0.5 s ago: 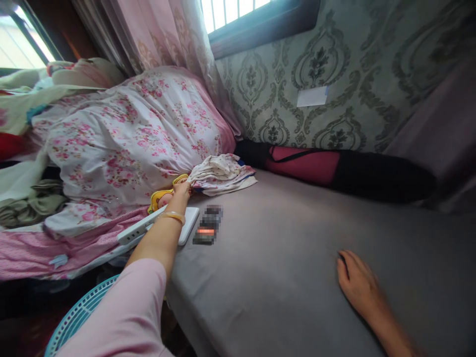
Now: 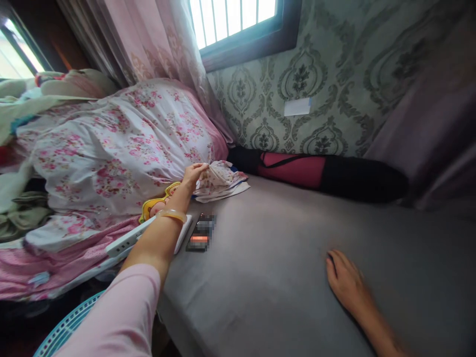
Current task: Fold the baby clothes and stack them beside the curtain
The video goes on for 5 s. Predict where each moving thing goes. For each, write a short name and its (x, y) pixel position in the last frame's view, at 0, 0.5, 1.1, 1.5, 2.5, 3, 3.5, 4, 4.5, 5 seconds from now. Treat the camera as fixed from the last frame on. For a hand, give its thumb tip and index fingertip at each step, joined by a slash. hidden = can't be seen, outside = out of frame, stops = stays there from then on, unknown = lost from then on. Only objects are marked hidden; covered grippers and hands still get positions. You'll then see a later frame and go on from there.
white printed long-sleeved baby shirt: (216, 178) (259, 196) (317, 238) (355, 243) (367, 298) (363, 292) (358, 292) (355, 288) (360, 279) (369, 282)
left hand: (210, 165)/(207, 167) (254, 163)/(254, 165) (332, 199)/(328, 201) (319, 218)/(317, 199) (351, 264)/(343, 264) (355, 267)/(350, 271) (353, 269)/(352, 266) (325, 247)/(326, 246) (301, 240)/(297, 236) (313, 242)/(308, 243)
right hand: (329, 262)/(325, 252) (329, 263)/(325, 253) (336, 250)/(334, 235) (440, 247)/(415, 239) (432, 332)/(398, 315) (391, 284)/(373, 274) (348, 263)/(341, 254) (359, 264)/(344, 259) (399, 258)/(386, 252) (414, 273)/(397, 267)

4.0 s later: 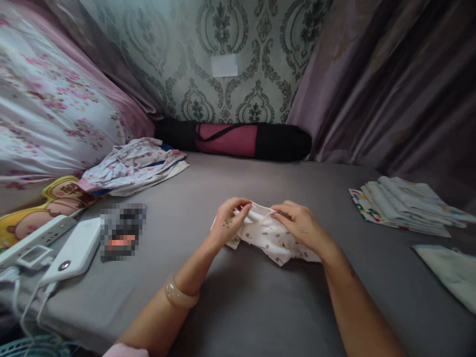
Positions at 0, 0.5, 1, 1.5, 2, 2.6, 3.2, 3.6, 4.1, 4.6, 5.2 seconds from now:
white printed long-sleeved baby shirt: (268, 234) (272, 226) (273, 229) (272, 235) (260, 199) (270, 193) (264, 183) (272, 181) (271, 185) (268, 209) (274, 200)
left hand: (250, 207)/(253, 206) (233, 207)/(230, 204) (235, 207)/(234, 209) (237, 211)/(238, 215) (228, 159)/(227, 166) (240, 150)/(238, 160) (237, 139)/(233, 151) (234, 127)/(230, 143) (239, 137)/(230, 154) (247, 141)/(242, 153) (226, 139)/(225, 146)
right hand: (274, 213)/(266, 212) (297, 200)/(292, 198) (304, 209)/(297, 207) (301, 213)/(294, 211) (306, 170)/(299, 168) (308, 160)/(299, 166) (305, 148)/(299, 154) (318, 137)/(308, 143) (316, 154)/(304, 164) (323, 149)/(311, 156) (366, 160)/(345, 157)

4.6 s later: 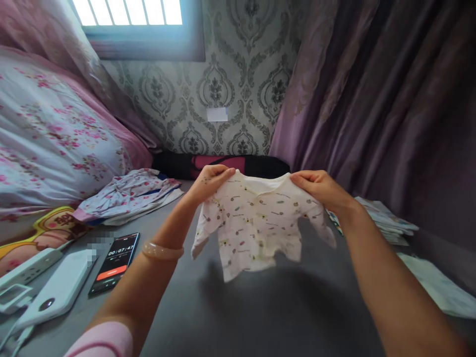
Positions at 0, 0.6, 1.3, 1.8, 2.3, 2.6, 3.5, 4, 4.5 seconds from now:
white printed long-sleeved baby shirt: (257, 223) (259, 213) (255, 278) (253, 260) (250, 250) (251, 248) (257, 248) stops
left hand: (237, 171)/(234, 179) (224, 171)/(222, 175) (236, 220)/(231, 224) (238, 211)/(233, 214) (238, 206)/(233, 209) (237, 206)/(232, 205) (282, 224)/(278, 216) (286, 226)/(278, 216) (291, 234)/(278, 215)
right hand: (290, 175)/(285, 180) (313, 183)/(303, 181) (276, 226)/(277, 230) (273, 218)/(276, 219) (271, 212)/(274, 213) (278, 204)/(281, 218) (309, 232)/(310, 230) (326, 230)/(331, 230) (335, 244)/(337, 242)

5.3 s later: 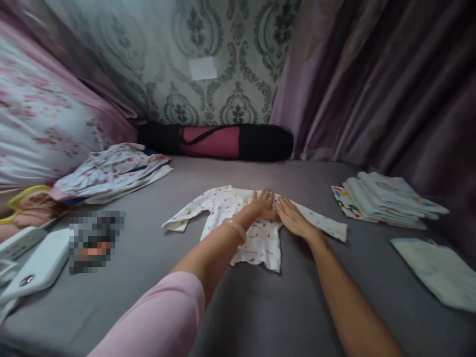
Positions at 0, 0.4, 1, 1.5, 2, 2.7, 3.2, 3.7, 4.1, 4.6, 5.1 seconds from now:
white printed long-sleeved baby shirt: (249, 230) (249, 230) (249, 230) (249, 230) (244, 219) (238, 219) (235, 220) (230, 222) stops
left hand: (281, 218)/(272, 194) (283, 218)/(271, 193) (264, 207)/(259, 186) (179, 211)/(177, 207) (176, 222)/(174, 224) (159, 208)/(166, 201) (161, 202)/(167, 193) (160, 200)/(164, 200) (205, 200)/(203, 193) (174, 204)/(175, 197) (187, 232)/(186, 237)
right hand: (278, 204)/(278, 197) (285, 215)/(288, 207) (316, 229)/(319, 218) (272, 203)/(274, 196) (209, 195)/(212, 188) (206, 196)/(212, 188) (206, 196)/(212, 188) (206, 196)/(212, 188) (209, 196)/(212, 188) (208, 197)/(212, 188) (254, 203)/(250, 204)

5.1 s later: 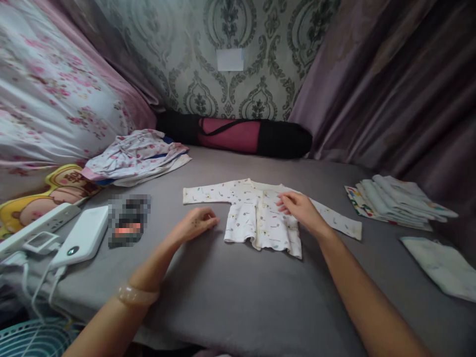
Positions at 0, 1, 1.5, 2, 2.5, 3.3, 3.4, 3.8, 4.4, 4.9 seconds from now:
left hand: (220, 219)/(216, 223) (228, 226)/(227, 224) (222, 231)/(227, 219) (216, 231)/(224, 229) (261, 255)/(256, 242) (262, 242)/(258, 245) (262, 239)/(260, 242) (267, 247)/(269, 249) (231, 218)/(227, 218) (229, 220)/(223, 218)
right hand: (282, 197)/(276, 198) (304, 246)/(297, 240) (311, 253)/(301, 253) (322, 259)/(309, 259) (266, 249)/(262, 245) (271, 227)/(268, 234) (272, 227)/(268, 234) (269, 234)/(265, 241) (265, 241)/(260, 244) (279, 228)/(275, 215)

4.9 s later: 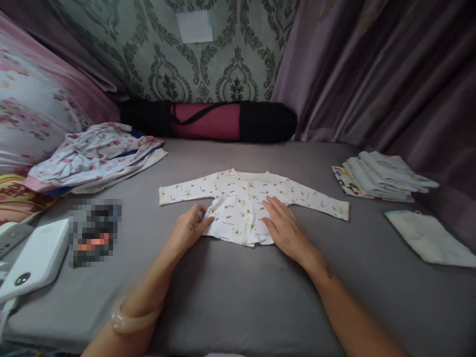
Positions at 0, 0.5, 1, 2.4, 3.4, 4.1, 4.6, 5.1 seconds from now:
left hand: (212, 218)/(206, 215) (212, 216)/(206, 215) (285, 206)/(286, 208) (269, 249)/(274, 247) (209, 210)/(208, 210) (206, 220)/(204, 217) (204, 221)/(204, 220) (204, 220)/(203, 222)
right hand: (264, 220)/(260, 206) (252, 257)/(252, 230) (297, 227)/(297, 230) (268, 197)/(262, 189) (269, 273)/(259, 240) (223, 198)/(226, 185) (212, 225)/(216, 204) (201, 284)/(201, 251)

